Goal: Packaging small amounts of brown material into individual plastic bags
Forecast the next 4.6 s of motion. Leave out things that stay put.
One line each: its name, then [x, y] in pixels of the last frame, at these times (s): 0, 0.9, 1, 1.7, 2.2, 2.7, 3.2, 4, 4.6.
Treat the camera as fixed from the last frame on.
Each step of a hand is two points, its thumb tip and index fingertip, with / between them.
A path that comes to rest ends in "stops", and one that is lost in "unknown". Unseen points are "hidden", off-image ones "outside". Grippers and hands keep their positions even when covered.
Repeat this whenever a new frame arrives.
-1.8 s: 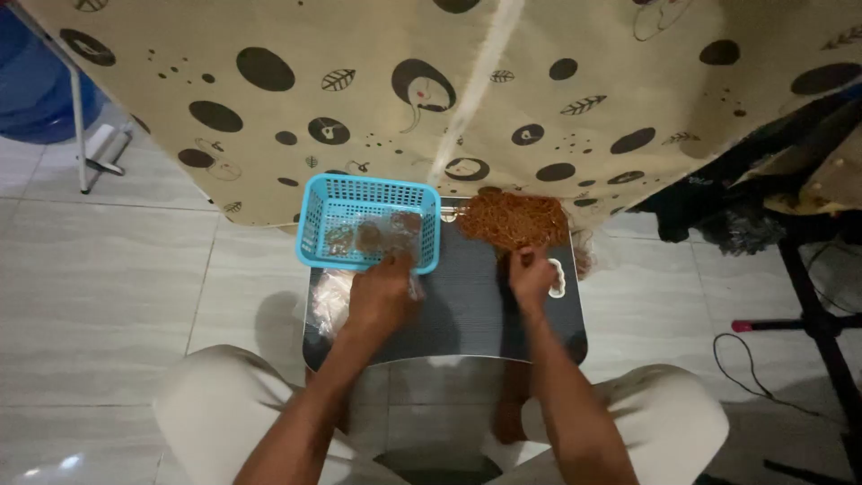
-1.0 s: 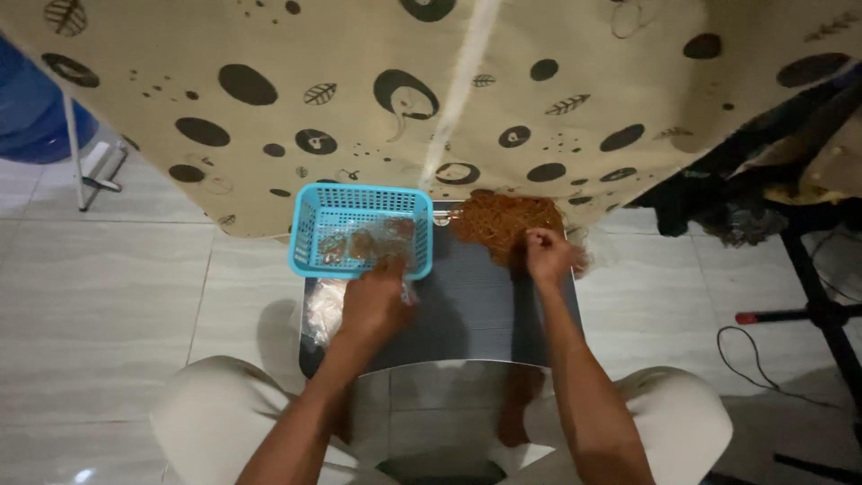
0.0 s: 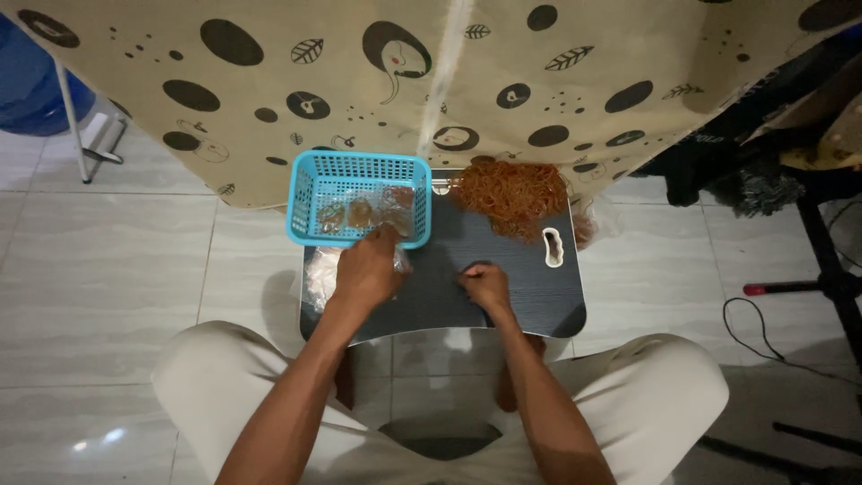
left hand: [402, 268]/[394, 245] [400, 260]/[396, 238] [403, 261]/[396, 238] [405, 268]/[395, 240] [390, 269]/[380, 244] [385, 269]/[378, 237] [390, 275]/[379, 246] [396, 275]/[385, 239] [392, 273]/[381, 245]
right hand: [460, 279]/[461, 277] [529, 191]/[535, 185] [529, 193]/[529, 189] [541, 181]/[532, 180] [465, 257]/[459, 256] [468, 271]/[463, 263] [482, 262]/[479, 258] [552, 233]/[547, 234] [527, 241]/[524, 239]

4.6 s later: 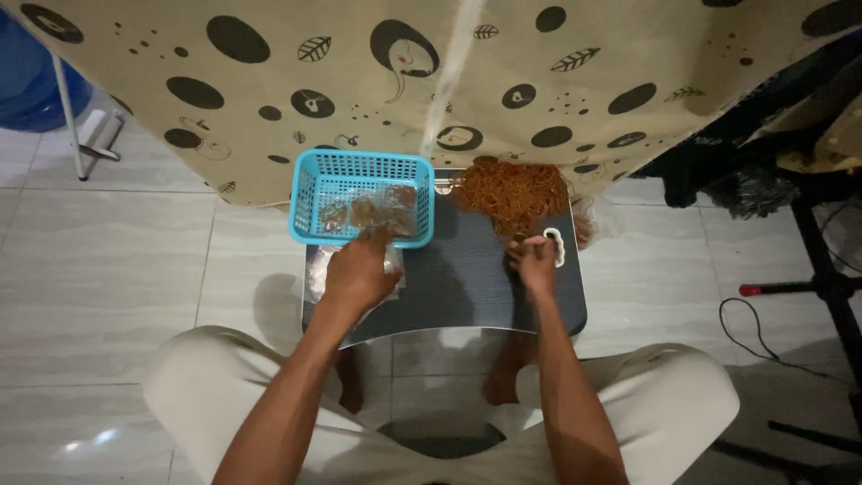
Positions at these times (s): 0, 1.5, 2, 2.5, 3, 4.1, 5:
right hand: [529, 242]/[527, 240] [463, 278]/[462, 275] [519, 267]/[527, 262] [506, 271]/[502, 269] [459, 285]/[458, 280] [537, 240]/[540, 235] [522, 249]/[525, 245]

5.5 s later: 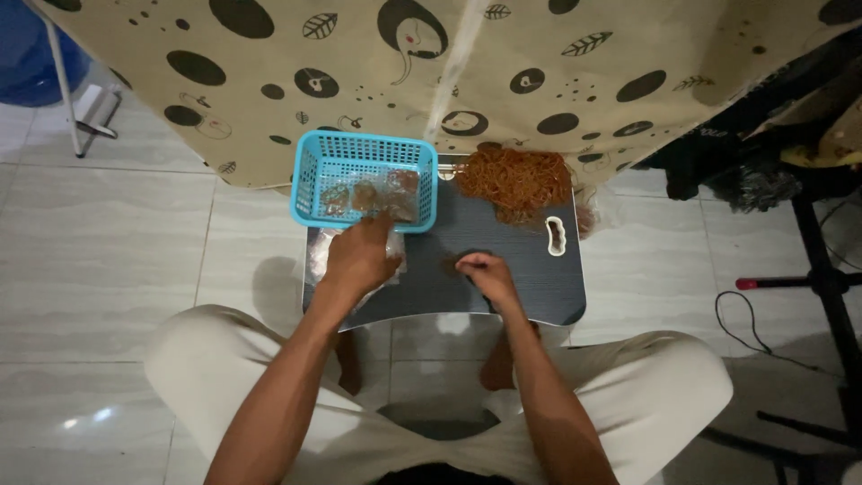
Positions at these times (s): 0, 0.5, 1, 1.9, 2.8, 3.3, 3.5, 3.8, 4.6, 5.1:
right hand: [456, 266]/[458, 261] [460, 267]/[461, 264] [505, 248]/[509, 248] [538, 223]/[538, 223] [460, 275]/[457, 268] [449, 276]/[458, 253] [428, 293]/[442, 259] [424, 298]/[436, 263] [514, 249]/[527, 234] [526, 251]/[530, 243]

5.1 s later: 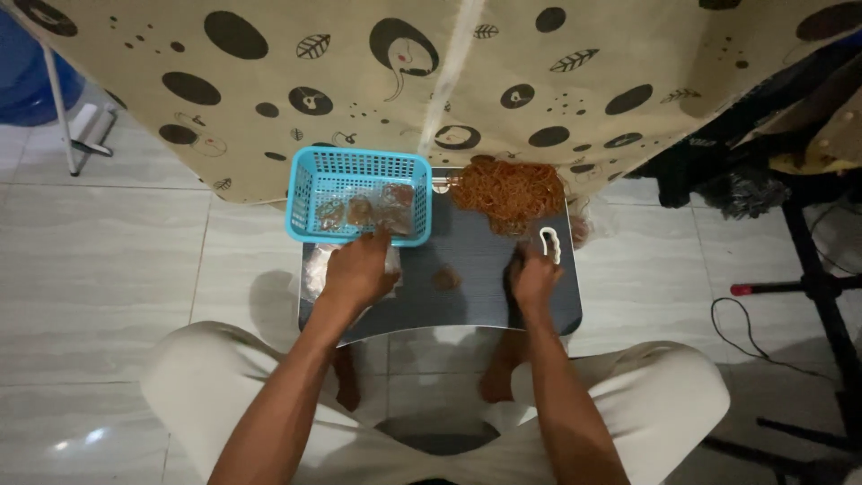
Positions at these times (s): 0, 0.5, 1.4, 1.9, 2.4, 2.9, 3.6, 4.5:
left hand: [396, 275]/[385, 241] [396, 276]/[385, 242] [394, 272]/[385, 242] [394, 277]/[386, 246] [394, 278]/[385, 248] [393, 276]/[382, 248] [399, 275]/[393, 239] [389, 303]/[386, 274]
right hand: [521, 261]/[525, 253] [479, 266]/[481, 253] [429, 304]/[437, 279] [426, 310]/[437, 277] [503, 248]/[512, 246] [515, 233]/[516, 233] [517, 230]/[517, 231] [539, 217]/[541, 217]

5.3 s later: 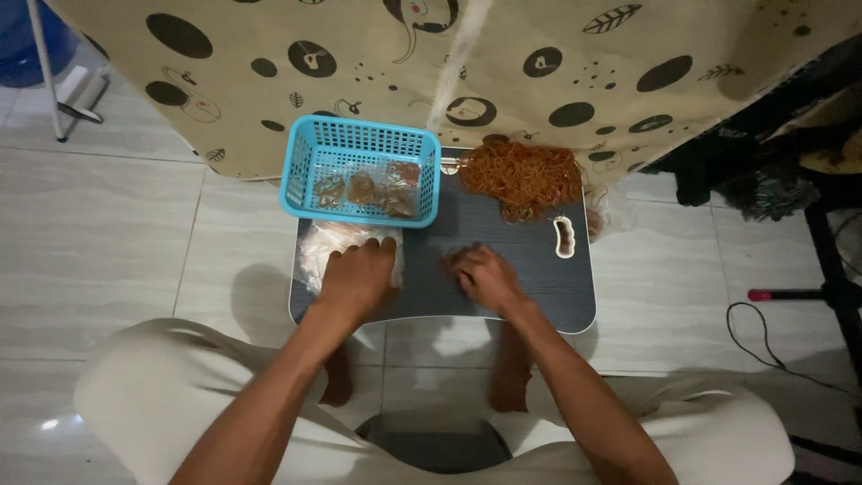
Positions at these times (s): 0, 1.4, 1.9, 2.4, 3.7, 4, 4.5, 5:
right hand: [459, 278]/[454, 273] [558, 215]/[575, 226] [555, 222]/[562, 219] [475, 247]/[479, 238] [475, 250]/[478, 235] [474, 253]/[474, 246] [479, 247]/[475, 247] [452, 265]/[449, 262]

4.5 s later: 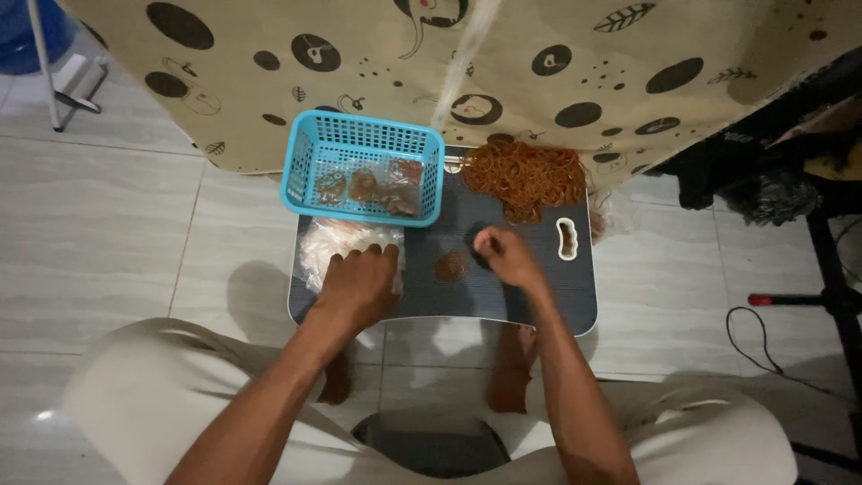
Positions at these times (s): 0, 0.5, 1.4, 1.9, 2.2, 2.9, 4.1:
small bunch of brown rubber bands: [450, 265] [450, 265] [455, 260] [467, 261] stops
small clear plastic bag: hidden hidden hidden hidden hidden [430, 278] [432, 256]
left hand: [385, 291]/[386, 264] [388, 292]/[388, 262] [388, 293]/[388, 266] [388, 297]/[388, 266] [387, 296]/[384, 265] [451, 307]/[436, 291] [421, 235]/[427, 239]
right hand: [481, 248]/[476, 248] [453, 266]/[450, 263] [459, 259]/[461, 254] [471, 265]/[473, 250] [533, 241]/[538, 229] [515, 245]/[513, 245] [468, 275]/[463, 271]

